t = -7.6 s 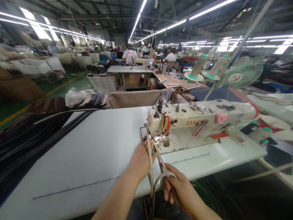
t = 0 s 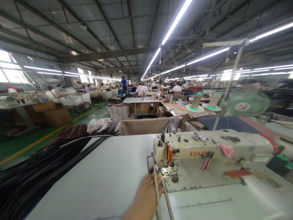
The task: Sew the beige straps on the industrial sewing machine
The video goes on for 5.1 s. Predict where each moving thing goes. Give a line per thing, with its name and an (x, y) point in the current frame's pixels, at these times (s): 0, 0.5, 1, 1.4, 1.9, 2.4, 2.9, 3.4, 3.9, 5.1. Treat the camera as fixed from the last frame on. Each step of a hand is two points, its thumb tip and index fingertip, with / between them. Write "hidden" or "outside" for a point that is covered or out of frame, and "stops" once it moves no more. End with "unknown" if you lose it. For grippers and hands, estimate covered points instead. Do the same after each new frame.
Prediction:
beige strap: (168, 200) outside (169, 211) outside (159, 217) (158, 211) (157, 211) (157, 211) (158, 212) (152, 200)
beige strap: hidden hidden outside outside (178, 214) (172, 211) (169, 204) (169, 205) (172, 219) outside
left hand: (162, 188)/(164, 176) (162, 187)/(163, 177) (162, 188)/(163, 177) (161, 187)/(163, 177) (161, 187)/(163, 177) (161, 188)/(162, 176) (161, 187)/(163, 178) (161, 187)/(162, 178) (161, 188)/(163, 177) (160, 194)/(159, 178)

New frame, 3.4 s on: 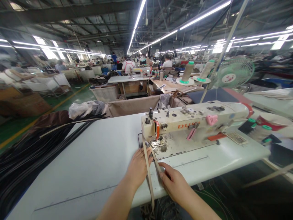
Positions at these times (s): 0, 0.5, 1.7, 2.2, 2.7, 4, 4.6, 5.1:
beige strap: (149, 174) (150, 175) (144, 167) (141, 159) (140, 159) (148, 168) (147, 164) (147, 164)
beige strap: (158, 169) (161, 178) (167, 182) (164, 180) (163, 180) (160, 169) (167, 180) (161, 172)
beige strap: hidden hidden (271, 181) (292, 174) outside (157, 214) (150, 191) (161, 185)
left hand: (151, 157)/(153, 149) (151, 157)/(153, 149) (151, 162)/(150, 150) (149, 164)/(149, 150) (149, 164)/(149, 150) (153, 159)/(152, 149) stops
right hand: (161, 173)/(157, 164) (164, 189)/(165, 199) (229, 202)/(230, 196) (253, 174)/(256, 171) outside (159, 200)/(155, 184) (149, 216)/(147, 208) (156, 198)/(154, 190)

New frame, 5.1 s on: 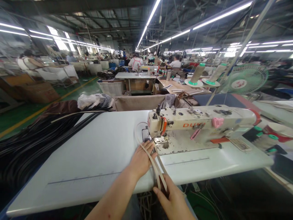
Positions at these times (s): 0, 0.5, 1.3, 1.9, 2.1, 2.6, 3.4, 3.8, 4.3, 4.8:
beige strap: (162, 166) (162, 167) (165, 177) (163, 175) (163, 176) (160, 167) (153, 168) stops
beige strap: (161, 177) (162, 182) (164, 181) (178, 170) (185, 170) (168, 180) (173, 167) (170, 169) (161, 165) (159, 162)
right hand: (156, 188)/(155, 181) (160, 187)/(155, 189) (154, 202)/(151, 204) (179, 186)/(165, 192) (183, 183)/(168, 190) (174, 189)/(173, 192) (176, 174)/(175, 176) (171, 173)/(168, 170) (164, 168)/(160, 158) (161, 164)/(157, 156)

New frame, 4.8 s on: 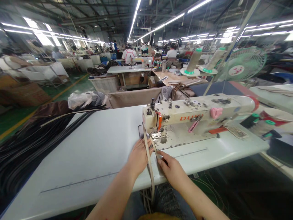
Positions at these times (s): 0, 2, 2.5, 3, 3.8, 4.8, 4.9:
beige strap: (150, 165) (148, 162) (149, 162) (149, 163) (140, 154) stops
beige strap: (157, 158) (166, 168) (167, 169) (166, 168) (159, 167) (161, 169) (160, 170)
bunch of beige straps: hidden hidden hidden hidden outside (259, 194) (249, 192)
left hand: (152, 148)/(153, 142) (151, 148)/(153, 141) (151, 148)/(153, 140) (151, 148)/(152, 141) (144, 151)/(148, 142) (147, 152)/(149, 141) (146, 152)/(149, 141)

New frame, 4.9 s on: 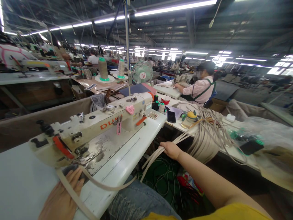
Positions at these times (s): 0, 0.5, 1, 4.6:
beige strap: (108, 188) (100, 185) (111, 189) (104, 187)
bunch of beige straps: (165, 148) (139, 177) (114, 208) hidden
left hand: (81, 185)/(81, 169) (81, 184)/(84, 168) (82, 182)/(87, 168) (84, 175)/(84, 164)
right hand: (159, 149)/(160, 149) (127, 186)/(128, 188) outside unknown

